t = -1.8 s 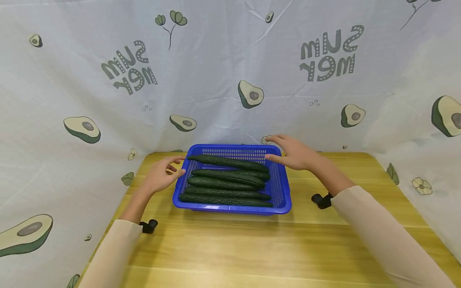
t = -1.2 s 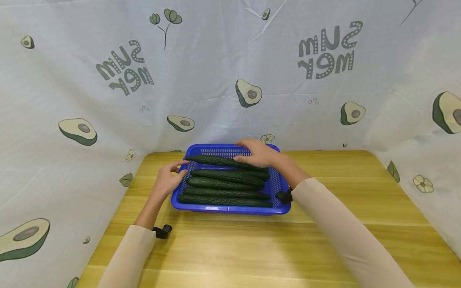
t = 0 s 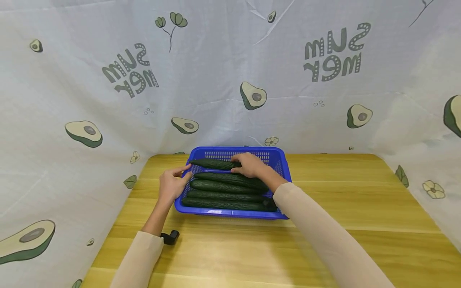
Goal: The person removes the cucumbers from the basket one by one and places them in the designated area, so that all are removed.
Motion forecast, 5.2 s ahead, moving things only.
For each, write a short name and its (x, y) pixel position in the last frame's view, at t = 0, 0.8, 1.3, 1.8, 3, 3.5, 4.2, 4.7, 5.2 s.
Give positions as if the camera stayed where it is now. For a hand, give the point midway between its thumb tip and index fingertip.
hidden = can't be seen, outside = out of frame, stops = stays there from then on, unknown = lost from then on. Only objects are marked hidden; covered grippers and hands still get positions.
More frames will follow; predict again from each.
green cucumber: (230, 166) (231, 161) (234, 150) (251, 148) (335, 158) (340, 167) (336, 174) stops
right hand: (238, 167) (238, 161) (239, 151) (256, 149) (341, 159) (344, 168) (337, 175) (335, 175) (329, 164)

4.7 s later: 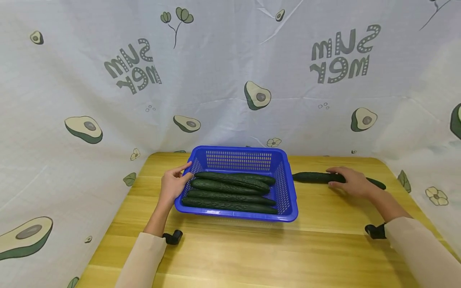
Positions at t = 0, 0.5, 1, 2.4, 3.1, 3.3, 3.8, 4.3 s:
right hand: (337, 178) (332, 167) (309, 156) (239, 163) (233, 178) (233, 181) (236, 180) (235, 172)

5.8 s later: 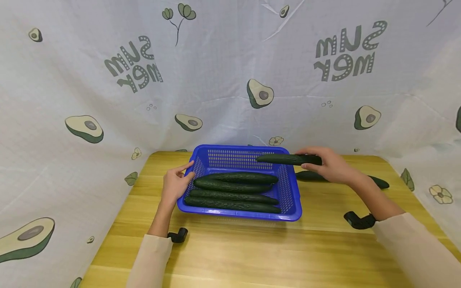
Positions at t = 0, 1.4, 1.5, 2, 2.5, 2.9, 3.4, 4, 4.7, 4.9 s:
green cucumber: (303, 159) (344, 183) (344, 184) (341, 187) stops
right hand: (308, 161) (353, 186) (351, 187) (343, 188) (343, 188) (344, 189) (329, 175) (299, 161) (265, 154) (259, 154)

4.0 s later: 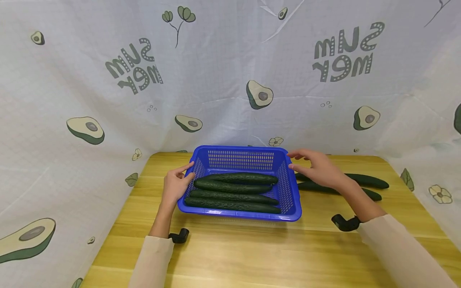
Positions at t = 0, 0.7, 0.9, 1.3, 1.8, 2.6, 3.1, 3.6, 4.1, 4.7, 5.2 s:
green cucumber: (238, 178) (238, 178) (238, 178) (238, 178) (238, 178) (237, 177) (239, 173) (242, 162) (252, 156) (276, 156) (299, 162)
right hand: (299, 162) (264, 155) (258, 154) (246, 158) (239, 168) (244, 178) (244, 174) (247, 163) (259, 157) (285, 156) (307, 162)

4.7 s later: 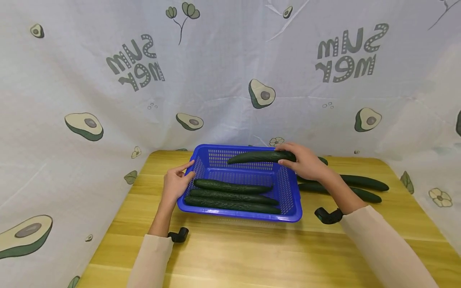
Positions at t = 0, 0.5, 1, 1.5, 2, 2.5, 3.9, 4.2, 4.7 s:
green cucumber: (278, 156) (301, 162) (326, 169) (343, 179) (350, 189) (351, 197) (350, 201) stops
right hand: (286, 157) (308, 163) (332, 170) (351, 179) (360, 189) (356, 198) (345, 183) (326, 173) (295, 165)

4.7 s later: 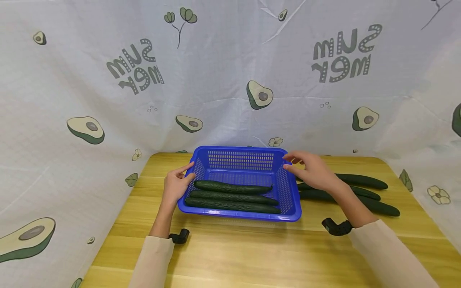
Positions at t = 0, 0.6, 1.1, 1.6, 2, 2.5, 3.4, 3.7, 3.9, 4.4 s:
green cucumber: (233, 189) (233, 189) (233, 189) (233, 189) (233, 189) (233, 189) (236, 181) (240, 172) (243, 167) (261, 162)
right hand: (293, 164) (259, 159) (244, 167) (241, 175) (238, 183) (238, 191) (241, 183) (244, 174) (248, 168) (268, 162)

